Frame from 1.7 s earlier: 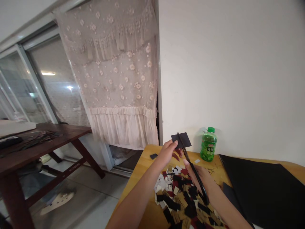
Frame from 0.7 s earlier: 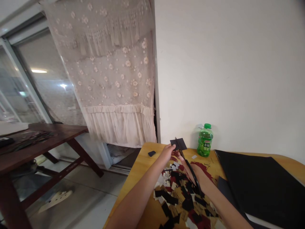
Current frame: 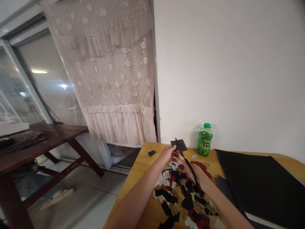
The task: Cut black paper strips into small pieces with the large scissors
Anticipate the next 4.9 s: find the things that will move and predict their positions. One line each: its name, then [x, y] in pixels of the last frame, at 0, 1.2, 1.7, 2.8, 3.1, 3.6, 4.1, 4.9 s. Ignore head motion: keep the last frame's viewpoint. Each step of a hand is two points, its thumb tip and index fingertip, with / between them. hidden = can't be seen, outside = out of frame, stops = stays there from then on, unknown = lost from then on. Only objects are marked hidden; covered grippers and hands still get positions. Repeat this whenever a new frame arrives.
large black scissors: hidden [200, 152] [203, 149] [183, 162] stops
small black paper piece: [179, 145] [178, 144] [183, 147] [173, 135] stops
left hand: [177, 145]/[178, 150] [182, 144]/[178, 151] [182, 146]/[178, 152] [174, 134]/[168, 142] stops

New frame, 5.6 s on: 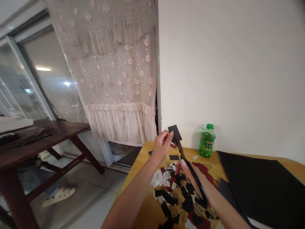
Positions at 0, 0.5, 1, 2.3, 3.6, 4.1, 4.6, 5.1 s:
large black scissors: [185, 161] [184, 160] [184, 161] [187, 168] [186, 166] [186, 165] [185, 165] [186, 161]
right hand: [180, 161]/[179, 175] [180, 161]/[178, 175] [178, 162]/[179, 175] [183, 173]/[179, 184] [179, 167]/[187, 183] [180, 166]/[190, 185] [179, 163]/[190, 181] [181, 159]/[185, 178]

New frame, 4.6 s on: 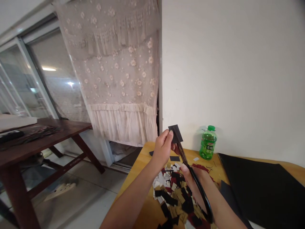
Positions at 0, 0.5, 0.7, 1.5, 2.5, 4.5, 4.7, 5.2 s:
large black scissors: [186, 164] [187, 161] [186, 161] hidden [187, 159] [175, 165] stops
small black paper piece: [175, 134] [178, 137] [178, 137] [178, 137] [180, 138] [167, 144] stops
left hand: [174, 130]/[170, 141] [178, 133]/[173, 143] [179, 133]/[174, 144] [179, 133]/[173, 143] [177, 132]/[175, 142] [162, 134]/[170, 142] stops
right hand: [180, 163]/[191, 181] [182, 159]/[185, 177] [181, 158]/[187, 177] unknown

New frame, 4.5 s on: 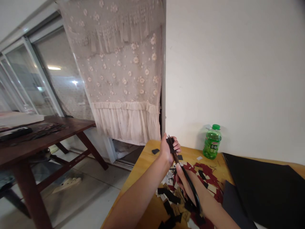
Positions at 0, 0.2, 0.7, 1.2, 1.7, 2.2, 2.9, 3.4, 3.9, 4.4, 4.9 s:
left hand: [165, 132]/[173, 141] [165, 131]/[174, 141] [165, 131]/[175, 140] [165, 132]/[174, 140] [168, 134]/[176, 141] [168, 134]/[177, 140] [168, 135]/[176, 141] stops

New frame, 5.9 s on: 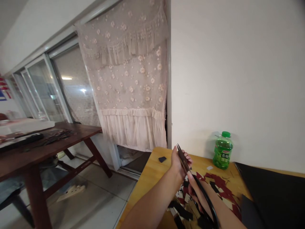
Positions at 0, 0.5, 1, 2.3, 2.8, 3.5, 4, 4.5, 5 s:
large black scissors: [189, 174] [212, 166] [207, 168] [216, 164] [216, 165] [214, 164] stops
small black paper piece: [181, 155] [179, 154] [182, 155] [191, 162] [191, 161] [191, 163] [192, 166] stops
left hand: [176, 146]/[182, 152] [175, 145]/[180, 153] [178, 145]/[184, 156] [183, 145]/[193, 154] [182, 143]/[192, 155] [183, 144]/[192, 157] [182, 145]/[189, 159] [181, 141]/[187, 157] [180, 142]/[187, 156]
right hand: [185, 172]/[191, 193] [190, 170]/[197, 176] [190, 172]/[199, 179] [199, 167]/[208, 175] [199, 168]/[208, 174] [198, 168]/[206, 174] [199, 169]/[205, 175] [196, 168]/[206, 176] [194, 167]/[205, 177]

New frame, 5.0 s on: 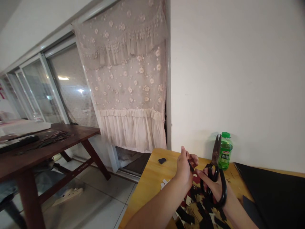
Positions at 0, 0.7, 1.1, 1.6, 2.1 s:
large black scissors: [214, 167] [215, 169] [217, 167] [221, 170] [223, 168]
small black paper piece: [192, 168] [191, 167] [192, 165] [194, 164] [193, 161]
right hand: [195, 169]/[207, 179] [194, 170]/[205, 177] [197, 168]/[209, 176] [200, 165]/[212, 173] [199, 166]/[213, 175]

